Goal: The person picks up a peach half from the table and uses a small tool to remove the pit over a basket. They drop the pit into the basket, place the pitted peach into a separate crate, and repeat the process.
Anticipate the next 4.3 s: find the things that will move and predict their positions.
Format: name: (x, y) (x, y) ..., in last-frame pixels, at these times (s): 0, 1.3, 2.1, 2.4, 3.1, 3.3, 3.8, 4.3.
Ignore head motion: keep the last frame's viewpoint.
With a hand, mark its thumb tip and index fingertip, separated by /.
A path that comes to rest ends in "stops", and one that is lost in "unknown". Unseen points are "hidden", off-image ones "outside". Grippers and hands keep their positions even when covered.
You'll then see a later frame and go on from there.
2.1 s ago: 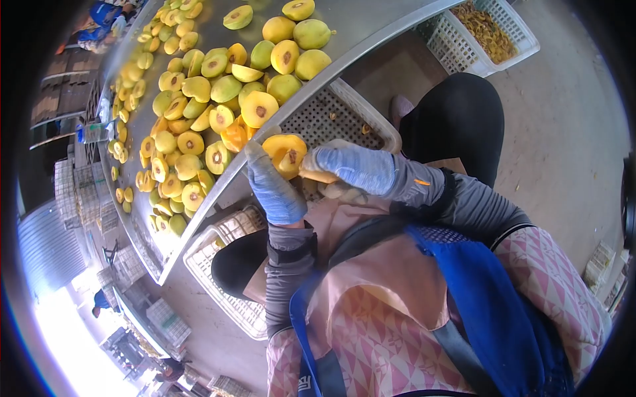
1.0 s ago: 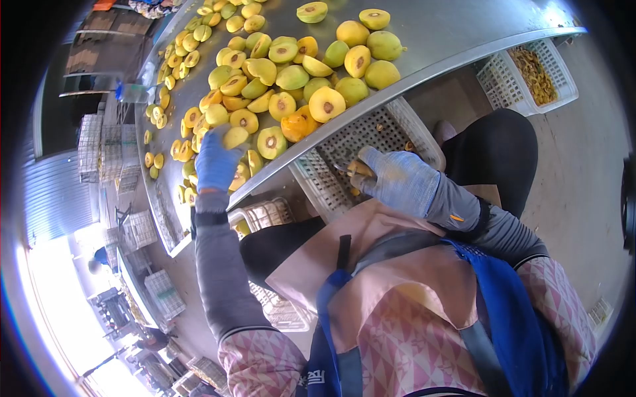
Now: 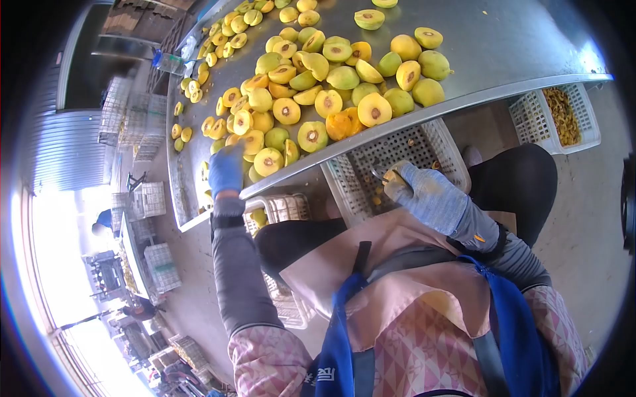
small pitting tool with wooden handle: (388, 177) (389, 166) (391, 182) (392, 179) (410, 172) (402, 179) (397, 182) (388, 165)
yellow peach half: hidden (364, 169) (381, 170) (384, 167) (333, 186) hidden hidden hidden
yellow peach half: (260, 99) (260, 99) (260, 99) (260, 99) (260, 99) (260, 99) (260, 99) (304, 122)
peach pit with yellow flesh: hidden (366, 171) (382, 174) hidden hidden hidden hidden hidden
left hand: (243, 147)/(231, 148) (343, 150)/(363, 137) (359, 149)/(384, 145) (370, 144)/(383, 144) (326, 171)/(324, 159) (231, 211)/(229, 202) (251, 131)/(238, 123) (277, 107)/(307, 100)
right hand: (391, 191)/(397, 173) (393, 184)/(397, 170) (393, 194)/(398, 176) (395, 190)/(398, 180) (412, 184)/(416, 178) (405, 190)/(412, 179) (398, 189)/(410, 183) (394, 181)/(401, 168)

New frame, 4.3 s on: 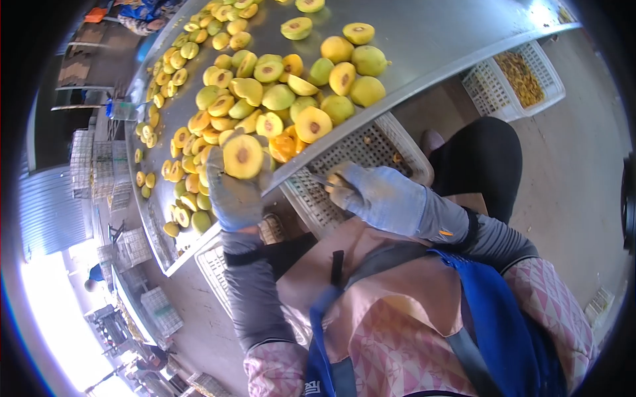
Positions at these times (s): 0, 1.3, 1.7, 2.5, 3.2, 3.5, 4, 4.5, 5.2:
small pitting tool with wooden handle: (331, 182) (340, 178) (342, 177) (341, 197) (347, 198) (346, 199) (356, 193) (353, 197) (322, 195)
yellow peach half: (242, 157) (315, 176) (322, 176) (326, 188) (334, 185) (337, 183) (304, 207) hidden hidden
yellow peach half: (211, 174) (211, 174) (211, 174) (211, 174) (211, 174) (211, 174) (211, 174) (211, 174) (271, 194)
peach pit with yellow flesh: (242, 155) (318, 177) (328, 177) (330, 193) (336, 192) (339, 191) hidden hidden hidden
left hand: (212, 151)/(240, 134) (302, 170)/(308, 148) (311, 171)/(315, 152) (291, 166)/(335, 169) (302, 163)/(337, 165) (306, 161)/(340, 164) (268, 192)/(297, 185) (198, 236)/(185, 230) (235, 195)/(266, 172)
right hand: (340, 197)/(346, 180) (345, 192)/(348, 176) (343, 191)/(348, 177) (346, 213)/(354, 200) (349, 211)/(358, 200) (346, 211)/(347, 203) (359, 207)/(350, 192) (358, 207)/(365, 194) (331, 213)/(336, 195)

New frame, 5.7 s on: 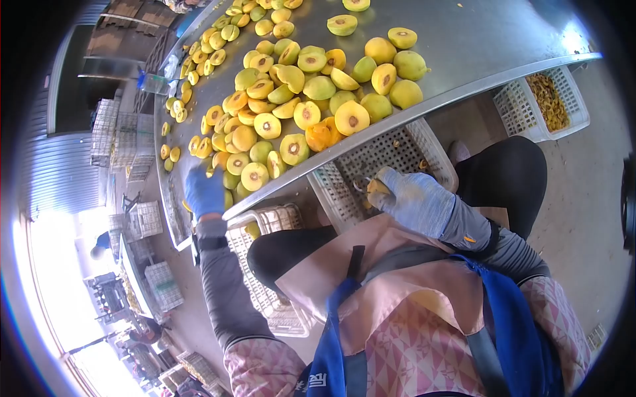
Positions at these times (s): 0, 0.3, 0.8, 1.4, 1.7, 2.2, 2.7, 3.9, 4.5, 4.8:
small pitting tool with wooden handle: (373, 186) (374, 178) (365, 156) (378, 159) (376, 167) (369, 175) (367, 188) (371, 186) (368, 193) (382, 183)
yellow peach half: (267, 125) (271, 126) (308, 149) (347, 168) (347, 175) (351, 171) (353, 179) (367, 172) (367, 178) (340, 184)
peach pit with yellow flesh: hidden hidden (316, 150) (349, 167) (349, 176) (358, 171) (357, 183) hidden hidden (375, 179)
left hand: (222, 168)/(210, 164) (273, 130)/(255, 115) (291, 143)/(313, 140) (319, 157)/(350, 148) (318, 159)/(345, 148) (321, 167)/(337, 144) (321, 159)/(346, 152) (357, 165)/(357, 156) (349, 167)/(356, 161) (308, 170)/(332, 163)
right hand: (376, 201)/(384, 186) (378, 193)/(384, 178) (366, 168)/(359, 169) (375, 165)/(372, 163) (376, 185)/(385, 168) (369, 191)/(380, 179) (369, 205)/(380, 188) (376, 188)/(368, 190) (372, 196)/(369, 195) (386, 189)/(383, 186)

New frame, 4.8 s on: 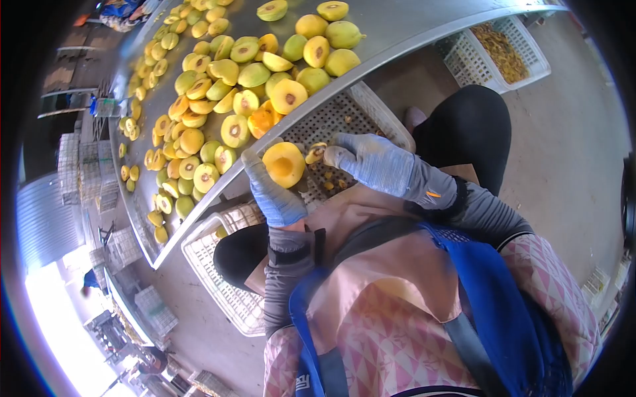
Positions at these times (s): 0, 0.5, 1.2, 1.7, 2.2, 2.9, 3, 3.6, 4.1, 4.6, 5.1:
small pitting tool with wooden handle: (325, 155) (328, 168) (324, 150) (318, 151) (321, 149) (312, 158) (312, 158) (313, 162) (313, 163) (314, 164) (318, 171)
yellow-green peach half: (225, 159) (225, 159) (226, 160) (288, 163) (300, 168) (295, 162) (295, 161) (296, 162) (298, 161) (299, 162) (306, 161)
peach pit with yellow flesh: (316, 152) (316, 168) (311, 147) hidden hidden hidden hidden hidden hidden hidden hidden
left hand: (246, 157)/(272, 146) (183, 231)/(178, 228) (242, 161)/(224, 154) (286, 151)/(284, 142) (260, 153)/(292, 137) (255, 159)/(285, 138) (255, 157)/(286, 138) (255, 158)/(289, 139) (270, 156)/(289, 139) (254, 139)/(300, 136) (283, 140)/(299, 139)
right hand: (329, 159)/(328, 158) (337, 169)/(333, 156) (330, 163)/(334, 149) (321, 164)/(329, 155) (314, 168)/(313, 139) (315, 175)/(323, 160) (316, 176)/(323, 160) (316, 181)/(321, 158) (318, 179)/(322, 161) (317, 180)/(323, 163) (319, 186)/(326, 174)

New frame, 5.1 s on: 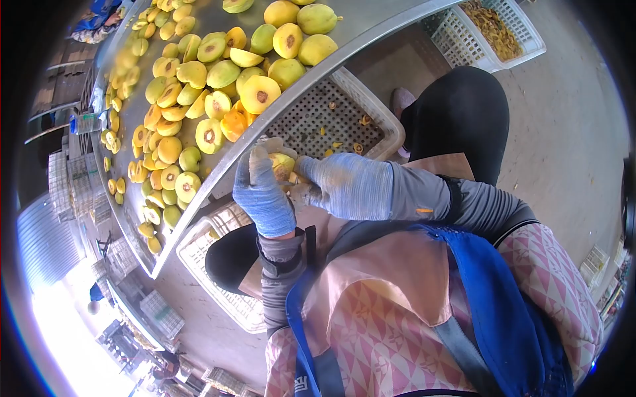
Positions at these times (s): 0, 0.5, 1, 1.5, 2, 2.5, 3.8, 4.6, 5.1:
small pitting tool with wooden handle: (296, 177) (312, 183) (315, 172) (308, 169) (266, 163) (278, 159) (284, 163) (286, 167) (287, 173)
yellow-green peach half: (188, 186) (188, 186) (188, 186) (189, 182) (232, 169) (258, 169) (263, 169) (266, 171) (269, 173)
left hand: (253, 149)/(272, 144) (240, 152)/(276, 138) (171, 253)/(175, 248) (189, 182)/(180, 177) (231, 169)/(223, 145) (217, 173)/(232, 142) (242, 170)/(243, 147) (235, 167)/(248, 146) (234, 160)/(260, 143)
right hand: (298, 194)/(305, 178) (309, 175)/(311, 195) (320, 182)/(325, 167) (314, 181)/(320, 165) (270, 181)/(273, 163) (283, 179)/(289, 152) (289, 183)/(294, 156) (296, 187)/(294, 161) (295, 193)/(294, 166)

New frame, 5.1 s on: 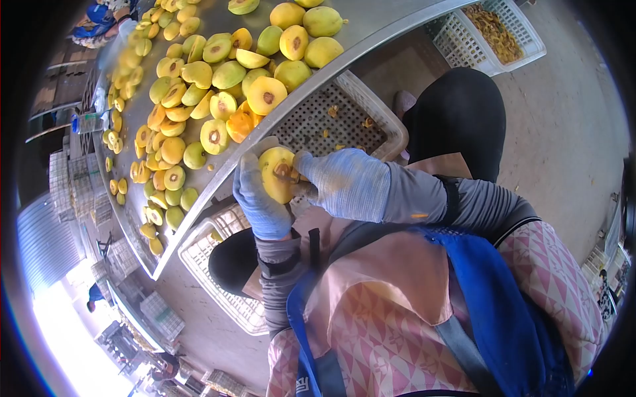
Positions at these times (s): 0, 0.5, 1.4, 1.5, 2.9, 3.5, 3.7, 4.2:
yellow-green peach half: (277, 174) (279, 175) (285, 170) (277, 160) (279, 169) stops
left hand: (241, 160)/(267, 144) (242, 160)/(259, 145) (254, 156)/(265, 141) (268, 158)/(262, 139) (266, 173)/(259, 151) (265, 166)/(257, 151) (265, 172)/(253, 154) (274, 171)/(258, 153)
right hand: (303, 194)/(301, 166) (302, 196)/(302, 172) (298, 188)/(300, 177) (298, 184)/(299, 171) (295, 190)/(303, 191) (303, 190)/(314, 177) (301, 188)/(310, 178) (303, 196)/(317, 180)

